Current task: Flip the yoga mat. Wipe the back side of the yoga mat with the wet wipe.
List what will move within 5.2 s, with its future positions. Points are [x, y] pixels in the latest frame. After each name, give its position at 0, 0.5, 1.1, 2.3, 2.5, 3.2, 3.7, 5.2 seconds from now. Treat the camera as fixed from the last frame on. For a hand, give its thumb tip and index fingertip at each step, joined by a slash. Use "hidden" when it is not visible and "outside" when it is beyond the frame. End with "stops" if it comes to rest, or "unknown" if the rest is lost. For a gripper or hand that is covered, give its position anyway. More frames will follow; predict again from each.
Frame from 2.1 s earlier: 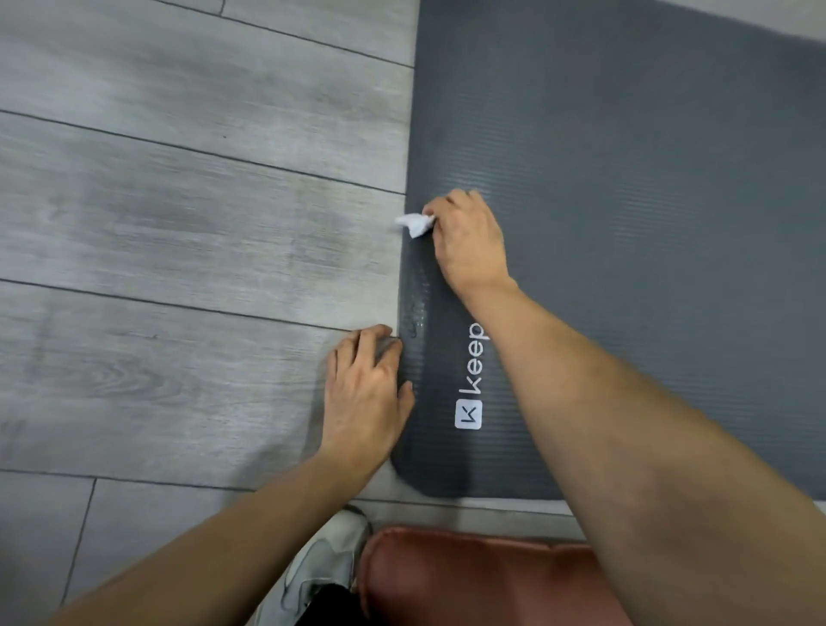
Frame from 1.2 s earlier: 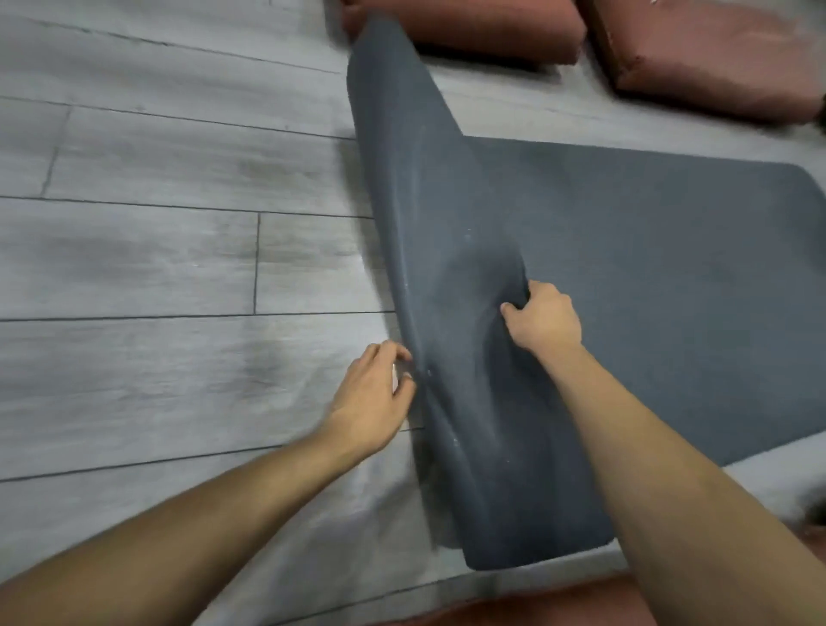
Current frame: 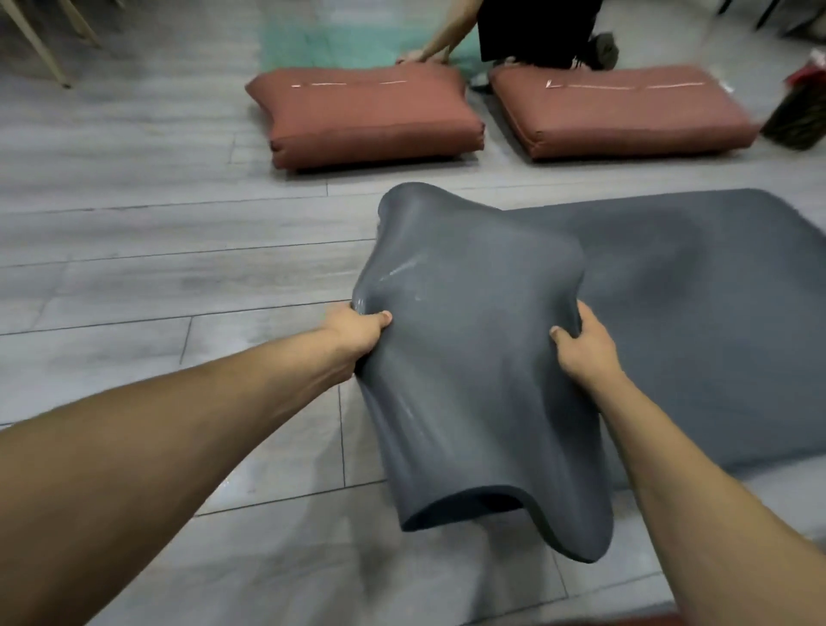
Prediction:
dark gray yoga mat: [542, 342] [360, 412] [396, 427] [572, 383] [591, 378] [575, 373] [550, 371] [586, 309]
white wet wipe: hidden hidden hidden hidden hidden hidden [771, 301] [691, 227]
left hand: [391, 314]/[377, 314] [82, 405]/[61, 417] [203, 418]/[146, 387] [587, 438]/[570, 396] [597, 439]/[570, 405] [597, 425]/[560, 389] [563, 420]/[555, 373] [626, 287]/[618, 264]
right hand: [554, 329]/[566, 298] [282, 373]/[297, 333] [396, 344]/[407, 313] [802, 391]/[804, 373] [815, 364]/[818, 357] [788, 368]/[795, 375] [773, 311]/[782, 298] [703, 238]/[699, 226]

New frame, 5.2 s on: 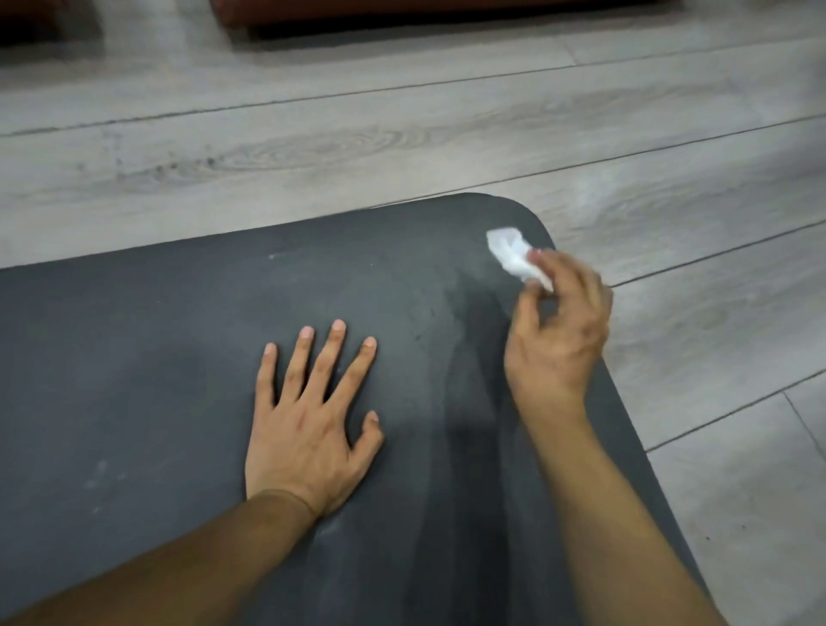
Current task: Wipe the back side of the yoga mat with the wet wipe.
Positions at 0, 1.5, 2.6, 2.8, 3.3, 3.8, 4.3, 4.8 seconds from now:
white wet wipe: [516, 256] [380, 272] [563, 302] [450, 345] [488, 374] [528, 404] [579, 455] [631, 472]
right hand: [538, 288]/[534, 256] [422, 290]/[403, 276] [590, 340]/[580, 313] [476, 384]/[463, 355] [513, 419]/[500, 389] [545, 454]/[534, 422] [597, 515]/[585, 472] [652, 532]/[640, 486]

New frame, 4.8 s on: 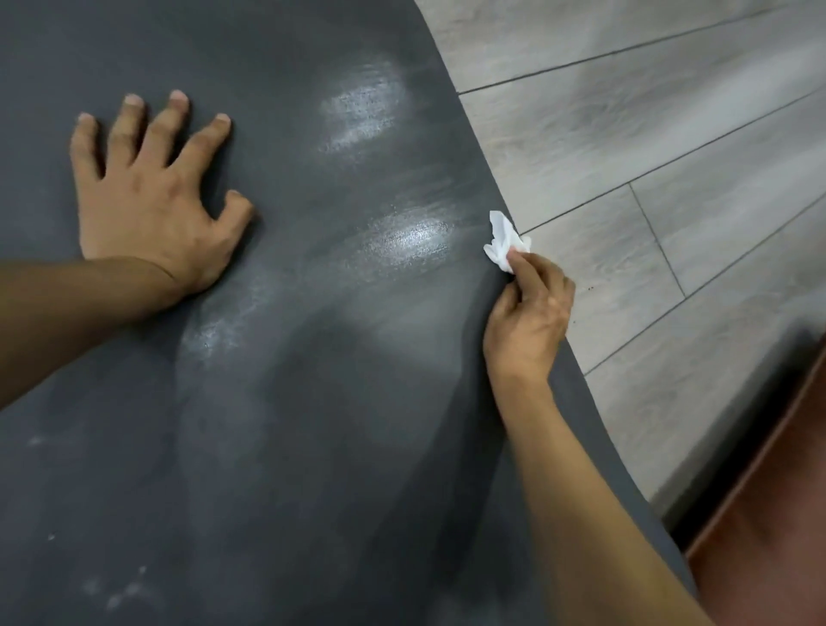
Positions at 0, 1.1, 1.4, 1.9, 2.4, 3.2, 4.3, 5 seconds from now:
dark gray yoga mat: [271, 316] [271, 316] [271, 316] [271, 316] [271, 316] [169, 387] [229, 368] [272, 382]
white wet wipe: [505, 243] [498, 256] [360, 347] [323, 440] [564, 366] [582, 289] [571, 153] [493, 222]
left hand: [240, 187]/[211, 113] [400, 553]/[353, 489] [395, 554]/[349, 488] [399, 548]/[348, 488] outside [508, 610]/[510, 530] [453, 423]/[418, 357] [414, 411]/[379, 354]
right hand: [521, 289]/[512, 255] [519, 294]/[503, 272] [418, 360]/[391, 344] [374, 459]/[342, 444] [586, 391]/[572, 370] [591, 301]/[599, 282] [564, 157]/[565, 149] [521, 240]/[517, 227]

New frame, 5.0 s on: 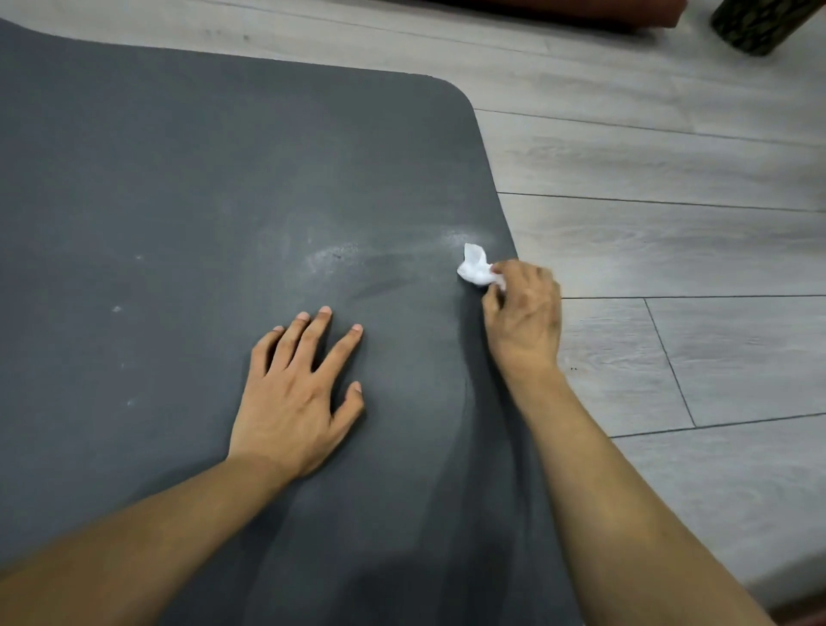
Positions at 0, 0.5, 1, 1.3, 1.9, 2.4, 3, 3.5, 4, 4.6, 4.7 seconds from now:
white wet wipe: [478, 267] [388, 267] [453, 260] [437, 281] [519, 302] [522, 323] [525, 348] [557, 385] [444, 406] [382, 487] [450, 456]
left hand: [350, 384]/[346, 333] [348, 383]/[346, 332] [349, 381]/[343, 327] [346, 378]/[325, 323] [341, 374]/[322, 320] [333, 370]/[322, 319] [334, 370]/[324, 320] [351, 528]/[351, 451] [358, 543]/[353, 461] stops
right hand: [499, 289]/[497, 278] [406, 293]/[390, 279] [468, 288]/[455, 275] [465, 300]/[448, 293] [540, 334]/[528, 318] [543, 355]/[533, 340] [539, 385]/[528, 367] [580, 424]/[562, 403] [469, 443]/[451, 425] [402, 527]/[386, 509] [485, 487]/[467, 474]

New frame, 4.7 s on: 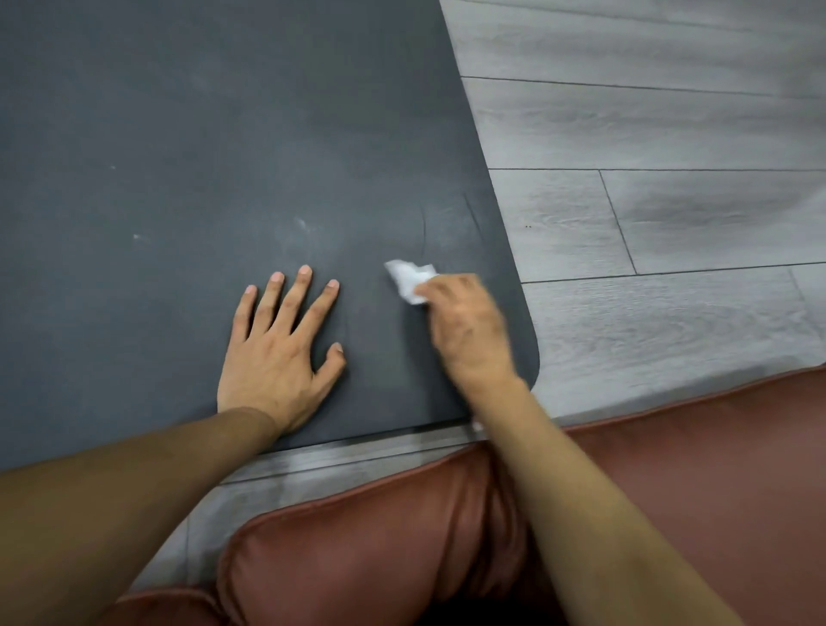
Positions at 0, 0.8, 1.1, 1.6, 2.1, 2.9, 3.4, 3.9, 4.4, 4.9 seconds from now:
white wet wipe: [410, 279] [408, 310] [504, 304] [479, 322] [404, 373] [511, 345] [414, 330] [320, 91] [299, 115] [292, 64]
left hand: [335, 343]/[326, 285] [334, 342]/[325, 283] [333, 341]/[326, 282] [335, 342]/[326, 283] [335, 342]/[326, 283] [330, 338]/[325, 283] [327, 340]/[326, 291] [221, 147]/[213, 120] [188, 69]/[173, 44] [186, 68]/[171, 40]
right hand: [441, 302]/[426, 294] [426, 348]/[412, 335] [532, 330]/[517, 320] [504, 353]/[496, 342] [436, 390]/[427, 383] [536, 368]/[527, 351] [420, 345]/[410, 336] [353, 109]/[341, 93] [335, 117]/[325, 111] [318, 80]/[302, 68]

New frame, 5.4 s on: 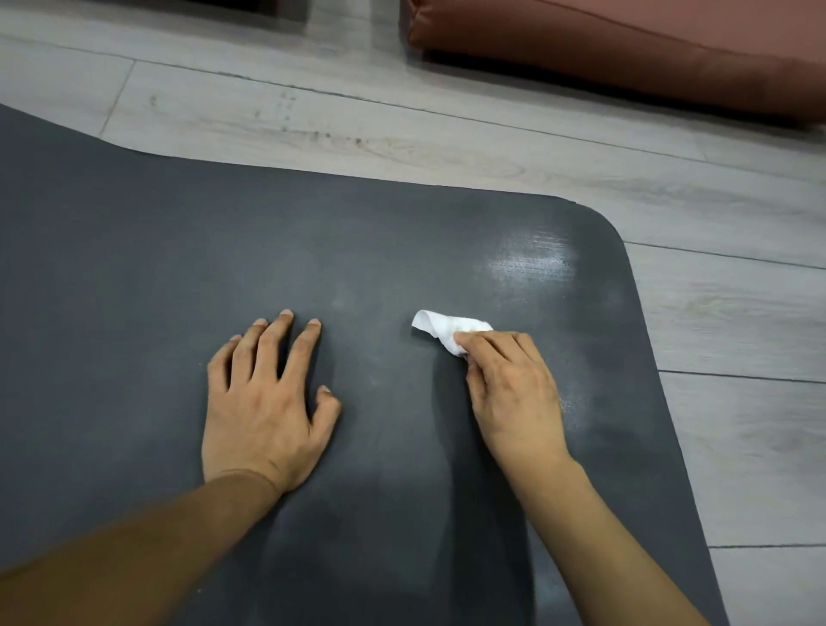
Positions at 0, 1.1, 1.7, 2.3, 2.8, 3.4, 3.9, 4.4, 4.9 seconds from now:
white wet wipe: [450, 330] [462, 206] [466, 197] [487, 213] [499, 238] [499, 264] [508, 264] [304, 296] [250, 316]
left hand: [318, 386]/[301, 328] [316, 388]/[304, 328] [315, 387]/[302, 327] [317, 387]/[303, 328] [314, 384]/[302, 326] [313, 382]/[301, 326] [257, 551]/[250, 459] [261, 544]/[254, 450] [259, 545]/[252, 450]
right hand: [477, 362]/[466, 341] [484, 218]/[475, 207] [483, 211]/[473, 198] [502, 229]/[493, 213] [513, 249]/[503, 241] [505, 273]/[493, 267] [523, 279]/[510, 266] [318, 303]/[313, 308] [256, 342]/[245, 343]

